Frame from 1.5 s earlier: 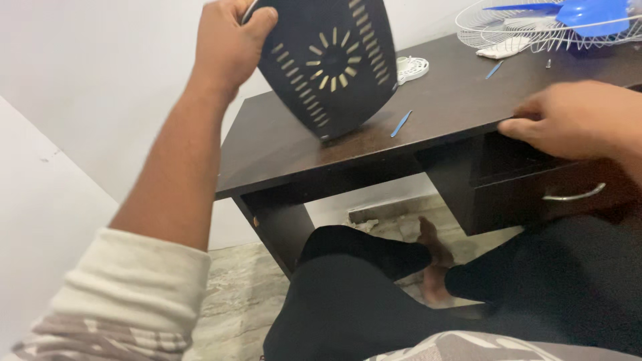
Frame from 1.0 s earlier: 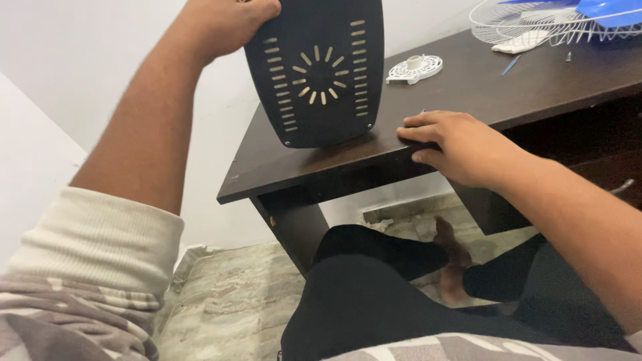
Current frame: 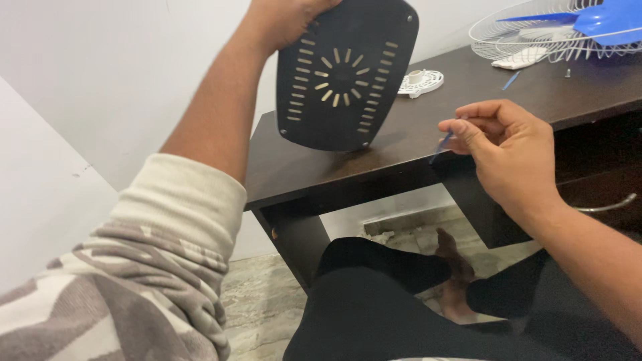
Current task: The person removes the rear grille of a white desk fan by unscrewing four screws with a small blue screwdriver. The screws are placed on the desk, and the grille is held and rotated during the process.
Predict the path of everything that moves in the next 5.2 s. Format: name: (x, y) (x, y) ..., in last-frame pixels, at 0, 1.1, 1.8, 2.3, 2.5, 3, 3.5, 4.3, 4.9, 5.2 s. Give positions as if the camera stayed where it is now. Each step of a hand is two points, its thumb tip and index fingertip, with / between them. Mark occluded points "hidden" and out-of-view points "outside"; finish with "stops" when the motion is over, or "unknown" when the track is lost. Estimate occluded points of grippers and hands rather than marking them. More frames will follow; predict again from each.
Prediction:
desk fan with black vented base plate: (342, 77) (370, 103) (378, 94) stops
small blue screwdriver: (446, 138) (464, 130) (451, 115) (449, 121) (451, 120) (452, 118) (454, 114) (453, 114) (458, 123) (459, 121)
left hand: (341, 0)/(332, 1) (448, 8)/(420, 29) outside/(436, 6) outside/(435, 31) outside/(433, 23) outside/(437, 13) outside/(440, 24) outside/(437, 23) stops
right hand: (455, 122)/(456, 116) (463, 126)/(461, 126) (456, 117)/(456, 126) (456, 120)/(456, 129) (457, 115)/(457, 127) (453, 115)/(456, 128) (452, 121)/(456, 122) (451, 106)/(451, 121) (463, 118)/(456, 118) (465, 114)/(462, 126)

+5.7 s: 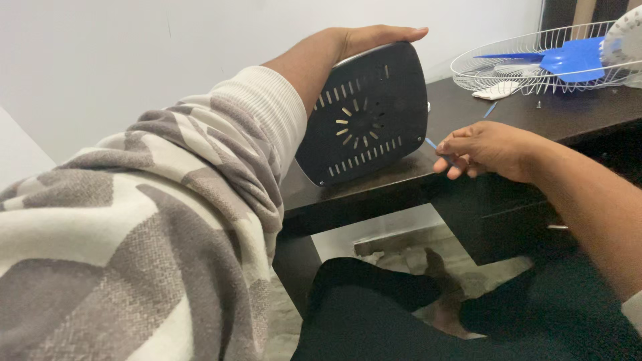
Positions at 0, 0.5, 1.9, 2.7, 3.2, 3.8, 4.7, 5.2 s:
small blue screwdriver: (441, 151) (439, 154) (433, 150) (427, 138) (435, 141) (434, 155) (432, 149) (427, 140)
right hand: (442, 146)/(442, 160) (436, 145)/(435, 158) (429, 146)/(434, 155) (430, 142)/(436, 144) (433, 132)/(432, 143) (428, 141)/(427, 148) (426, 139)/(429, 147) (428, 135)/(425, 146)

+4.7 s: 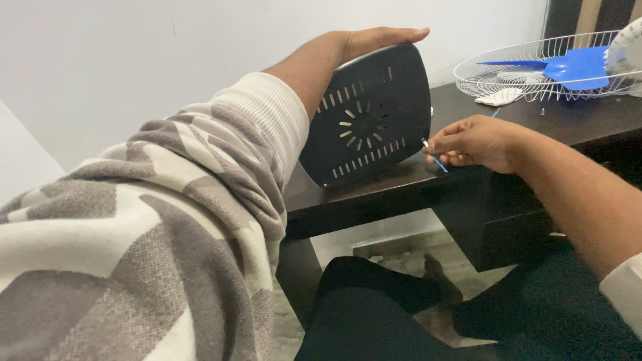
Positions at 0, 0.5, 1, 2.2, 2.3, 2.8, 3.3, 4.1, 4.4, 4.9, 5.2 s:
small blue screwdriver: (434, 155) (429, 146) (432, 158) (439, 146) (438, 145) (436, 143) (428, 139) (429, 137) (431, 138) (438, 149) (438, 147)
right hand: (429, 145)/(431, 153) (430, 141)/(428, 151) (426, 147)/(428, 155) (427, 132)/(428, 148) (433, 134)/(431, 150) (430, 136)/(431, 146) (433, 141)/(435, 149) (432, 141)/(434, 147) (437, 136)/(432, 144) stops

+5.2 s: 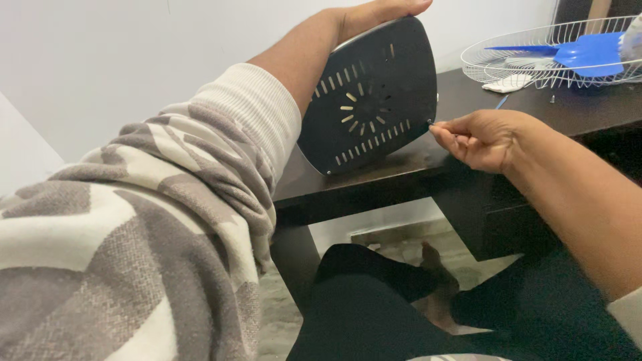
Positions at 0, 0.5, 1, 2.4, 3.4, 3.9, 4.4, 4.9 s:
small blue screwdriver: (441, 133) hidden hidden hidden (444, 123) (440, 119) (437, 115) (435, 119)
left hand: (423, 4)/(419, 44) (427, 2)/(418, 41) outside/(418, 32) outside/(412, 27) outside/(411, 31) outside/(412, 30) outside/(411, 28) outside/(410, 23)
right hand: (442, 122)/(438, 129) (442, 116)/(434, 120) (440, 117)/(435, 121) (439, 116)/(435, 123) (434, 111)/(431, 118) (434, 112)/(434, 123) (441, 113)/(441, 112) (432, 116)/(432, 119)

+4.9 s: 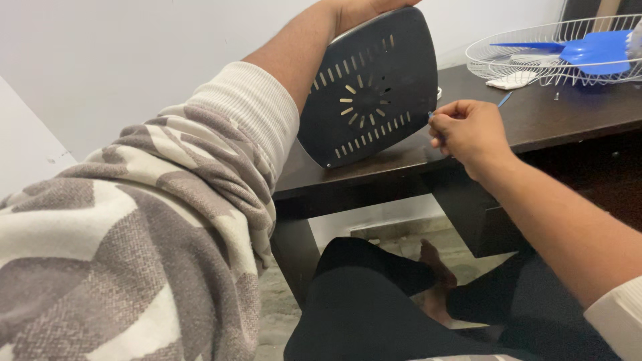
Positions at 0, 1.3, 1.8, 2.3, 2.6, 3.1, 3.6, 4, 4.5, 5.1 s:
small blue screwdriver: (434, 120) hidden hidden hidden (440, 120) (436, 122) (438, 121) (452, 127) (440, 123) (455, 110)
right hand: (432, 118)/(431, 121) (431, 125)/(432, 120) (446, 116)/(443, 130) (440, 122)/(440, 115) (453, 106)/(445, 125) (434, 118)/(435, 126) (441, 119)/(439, 124) (445, 125)/(439, 123) (440, 120)/(435, 132) (461, 115)/(457, 106)

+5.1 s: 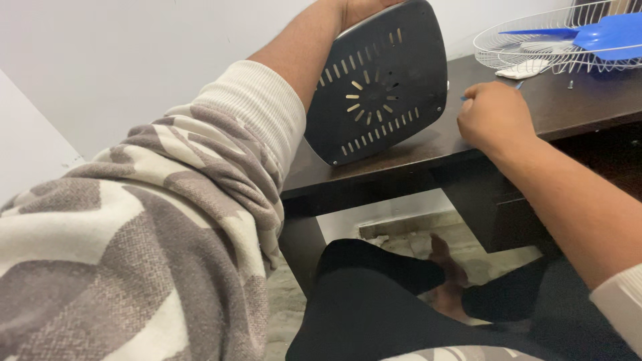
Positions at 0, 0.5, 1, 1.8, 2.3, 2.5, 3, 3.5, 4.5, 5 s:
desk fan with black vented base plate: (372, 97) (370, 96) (374, 98) (373, 97) (375, 97) (374, 97) (374, 96) (370, 96) (364, 103) (390, 94)
small blue screwdriver: (464, 98) (460, 119) (460, 119) (460, 119) (460, 119) (460, 119) (460, 119) (458, 121) (435, 152) (379, 165)
left hand: outside/(409, 3) outside/(408, 2) outside/(404, 5) outside/(408, 2) outside outside/(406, 0) outside outside/(404, 0) outside/(300, 19) (340, 108)/(341, 127)
right hand: (470, 104)/(466, 94) (436, 122)/(456, 118) (438, 113)/(450, 115) (439, 114)/(450, 117) (442, 111)/(447, 118) (440, 113)/(447, 118) (442, 114)/(457, 105) (449, 138)/(460, 131) (446, 154)/(444, 142) (391, 167)/(390, 180)

